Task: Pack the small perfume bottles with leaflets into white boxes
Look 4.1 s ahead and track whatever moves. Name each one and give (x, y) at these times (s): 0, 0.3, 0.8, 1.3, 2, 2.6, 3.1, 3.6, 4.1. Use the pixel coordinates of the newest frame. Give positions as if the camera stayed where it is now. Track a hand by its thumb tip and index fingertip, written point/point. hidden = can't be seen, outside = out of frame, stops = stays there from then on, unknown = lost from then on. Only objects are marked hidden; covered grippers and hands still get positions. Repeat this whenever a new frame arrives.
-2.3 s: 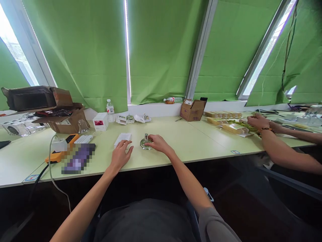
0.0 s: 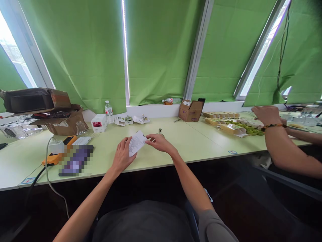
left hand: (134, 152)/(132, 138) (134, 153)/(133, 139) (139, 153)/(131, 136) (131, 146)/(128, 135) (130, 148)/(135, 143) (128, 147)/(128, 140) stops
right hand: (147, 142)/(144, 141) (144, 143)/(146, 142) (144, 142)/(144, 142) (144, 143)/(139, 140) (140, 148)/(134, 148) (141, 146)/(136, 144) (141, 150)/(136, 142) (141, 151)/(135, 141) (140, 142)/(138, 135)

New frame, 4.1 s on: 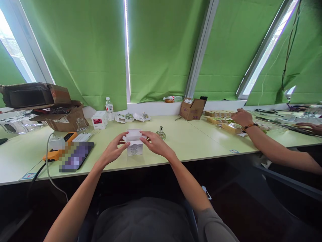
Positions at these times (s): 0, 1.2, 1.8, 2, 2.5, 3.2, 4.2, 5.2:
left hand: (129, 143)/(129, 133) (130, 146)/(127, 132) (131, 147)/(131, 140) (131, 147)/(131, 140) (130, 145)/(125, 133) (128, 144)/(131, 140) stops
right hand: (141, 139)/(139, 132) (144, 139)/(141, 131) (146, 137)/(142, 132) (144, 140)/(140, 134) (141, 142)/(138, 140) (150, 134)/(147, 136) (160, 135)/(162, 133) (160, 135)/(160, 126)

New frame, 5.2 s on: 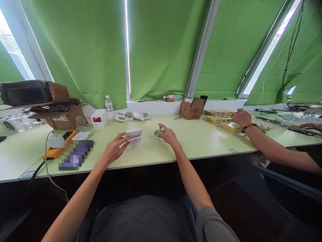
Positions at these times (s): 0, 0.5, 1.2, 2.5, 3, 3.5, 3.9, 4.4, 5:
round glass perfume bottle: (159, 134) (159, 134) (151, 135) (143, 136) (142, 137) (142, 138) (141, 140) stops
small white perfume box with printed text: (134, 139) (134, 139) (135, 140) (140, 142) (141, 145) (139, 145) (137, 144) stops
left hand: (128, 143)/(132, 139) (128, 143)/(132, 140) (129, 144)/(133, 141) (134, 147)/(136, 139) (137, 148)/(134, 133) (138, 150)/(138, 146) stops
right hand: (159, 134)/(159, 125) (159, 134)/(161, 135) (154, 135)/(155, 134) (147, 138)/(147, 134) (146, 140)/(144, 136) (146, 141)/(145, 136) (145, 143)/(143, 137) (143, 144)/(141, 138) (142, 146)/(138, 139)

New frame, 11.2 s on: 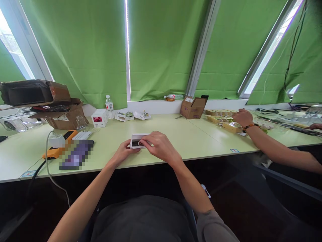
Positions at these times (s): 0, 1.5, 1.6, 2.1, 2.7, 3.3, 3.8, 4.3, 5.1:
left hand: (140, 150)/(141, 143) (140, 149)/(141, 142) (140, 148)/(140, 142) (140, 148)/(140, 141) (141, 149)/(141, 143) (134, 140)/(131, 134) (134, 141)/(135, 135) (134, 141)/(134, 139) (134, 140)/(134, 136)
right hand: (142, 142)/(142, 143) (146, 147)/(146, 144) (146, 147)/(146, 144) (146, 147)/(147, 143) (145, 147)/(147, 144) (145, 142)/(147, 141) (147, 140)/(145, 135) (147, 138)/(146, 140) (148, 138)/(145, 134)

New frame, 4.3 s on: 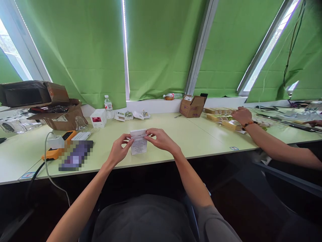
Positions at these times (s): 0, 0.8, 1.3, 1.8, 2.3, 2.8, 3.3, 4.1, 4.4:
left hand: (133, 140)/(133, 139) (133, 140)/(133, 135) (132, 140)/(134, 137) (134, 143)/(135, 138) (134, 143)/(135, 139) (133, 142)/(134, 138) (133, 142)/(134, 138) (132, 141)/(133, 133) (132, 141)/(127, 130)
right hand: (146, 137)/(145, 139) (147, 138)/(144, 133) (147, 138)/(143, 134) (145, 140)/(142, 137) (145, 139)/(142, 139) (145, 140)/(141, 137) (146, 139)/(141, 136) (147, 137)/(142, 132) (146, 138)/(143, 131)

